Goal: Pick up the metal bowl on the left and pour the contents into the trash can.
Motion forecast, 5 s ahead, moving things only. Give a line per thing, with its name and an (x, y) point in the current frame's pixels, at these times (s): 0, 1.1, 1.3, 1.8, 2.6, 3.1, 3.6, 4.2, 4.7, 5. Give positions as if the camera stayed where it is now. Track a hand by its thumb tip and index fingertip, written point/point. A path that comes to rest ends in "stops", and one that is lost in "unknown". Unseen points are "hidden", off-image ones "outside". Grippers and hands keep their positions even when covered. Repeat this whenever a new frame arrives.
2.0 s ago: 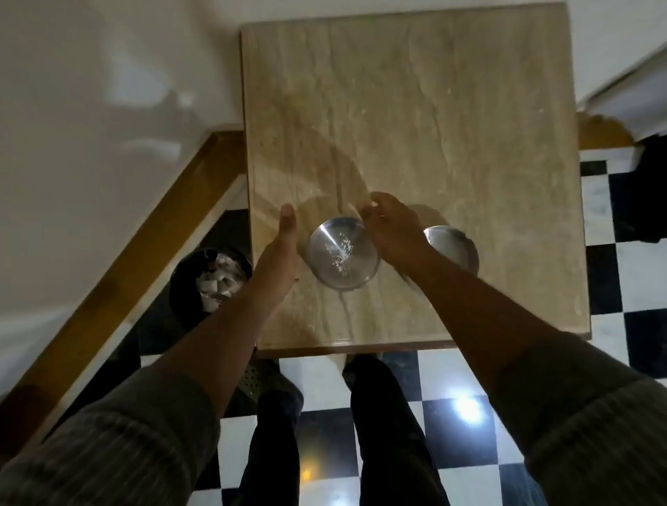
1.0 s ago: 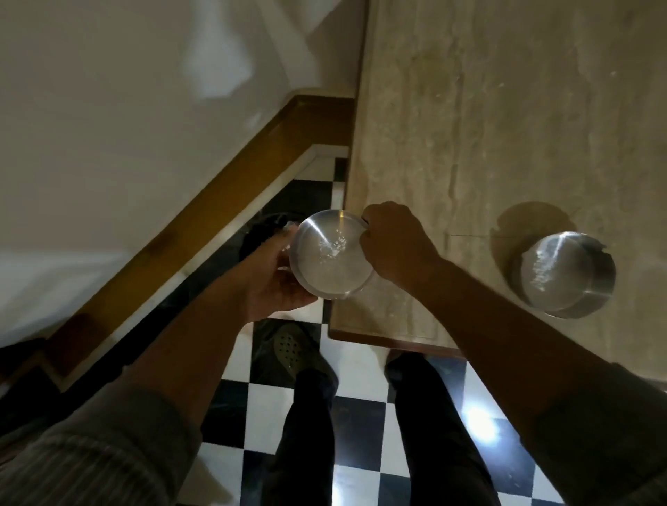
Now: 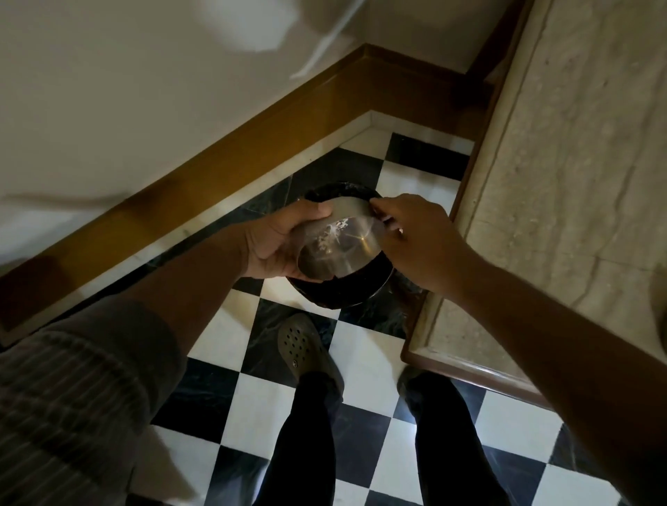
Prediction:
round steel bowl: (339, 239) (339, 232) (339, 230) (343, 234) (344, 236) (349, 228) (343, 229) (343, 244) (342, 250) (347, 248)
left hand: (333, 220)/(348, 230) (356, 277)/(330, 196) (353, 273)/(328, 192) (362, 268)/(328, 193) (359, 276)/(332, 197) (365, 265)/(338, 187) (355, 268)/(332, 185) (359, 276)/(333, 200) (359, 289)/(332, 213) (363, 290)/(337, 207)
right hand: (377, 227)/(368, 202) (329, 309)/(349, 208) (329, 317)/(346, 213) (332, 319)/(346, 214) (343, 317)/(349, 213) (338, 318)/(348, 209) (341, 325)/(347, 214) (331, 335)/(339, 221) (338, 338)/(345, 228) (372, 298)/(350, 238)

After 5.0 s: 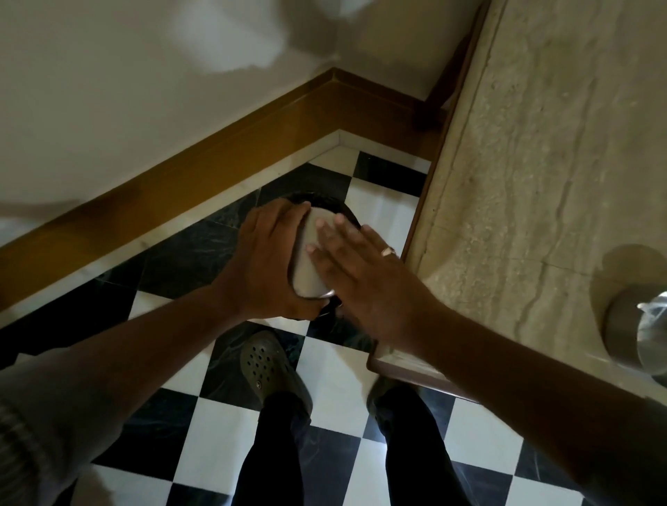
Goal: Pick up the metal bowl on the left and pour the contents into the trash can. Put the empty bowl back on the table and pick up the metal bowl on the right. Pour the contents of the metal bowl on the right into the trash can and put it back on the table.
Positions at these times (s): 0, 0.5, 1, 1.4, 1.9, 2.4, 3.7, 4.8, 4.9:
round steel bowl: (312, 254) (343, 212) (484, 277) (529, 279) stops
round steel bowl: (643, 332) (643, 332) (643, 332) (643, 332) (643, 332) (643, 332) (353, 218) (296, 225) (300, 233)
left hand: (328, 296)/(302, 213) (298, 176)/(304, 187) (444, 250)/(463, 252) (505, 260)/(507, 258) (617, 299)/(515, 311) (654, 315)/(599, 335) (324, 185)/(366, 209) (281, 214)/(311, 218) (295, 242)/(311, 230)
right hand: (338, 306)/(315, 243) (391, 204)/(376, 204) (533, 284)/(517, 300) (564, 294)/(557, 314) (568, 337)/(552, 327) (658, 409)/(658, 386) (422, 239)/(431, 237) (333, 222)/(307, 209) (344, 233)/(315, 202)

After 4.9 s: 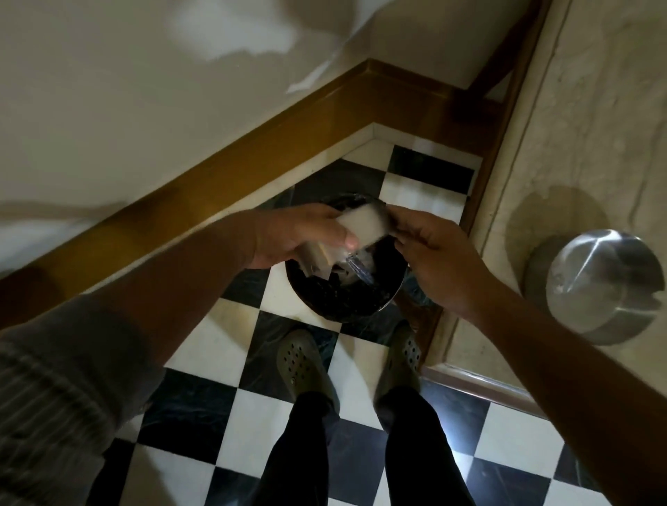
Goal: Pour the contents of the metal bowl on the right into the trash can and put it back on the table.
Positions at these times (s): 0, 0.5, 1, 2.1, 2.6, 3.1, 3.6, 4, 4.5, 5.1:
round steel bowl: (346, 238) (364, 250) (359, 250) (360, 252) (361, 265) (353, 262) (357, 256) (356, 259) (347, 252) (379, 300)
left hand: (351, 253)/(363, 237) (365, 303)/(358, 211) (360, 294)/(356, 211) (367, 293)/(350, 207) (371, 307)/(352, 225) (365, 299)/(343, 222) (363, 295)/(343, 215) (369, 302)/(347, 220) (351, 223)/(339, 217) (347, 264)/(353, 258)
right hand: (396, 240)/(367, 210) (384, 287)/(386, 231) (353, 340)/(374, 239) (345, 345)/(368, 243) (344, 353)/(372, 248) (350, 361)/(366, 255) (355, 366)/(363, 258) (365, 335)/(364, 247) (379, 257)/(379, 224) (425, 316)/(408, 313)

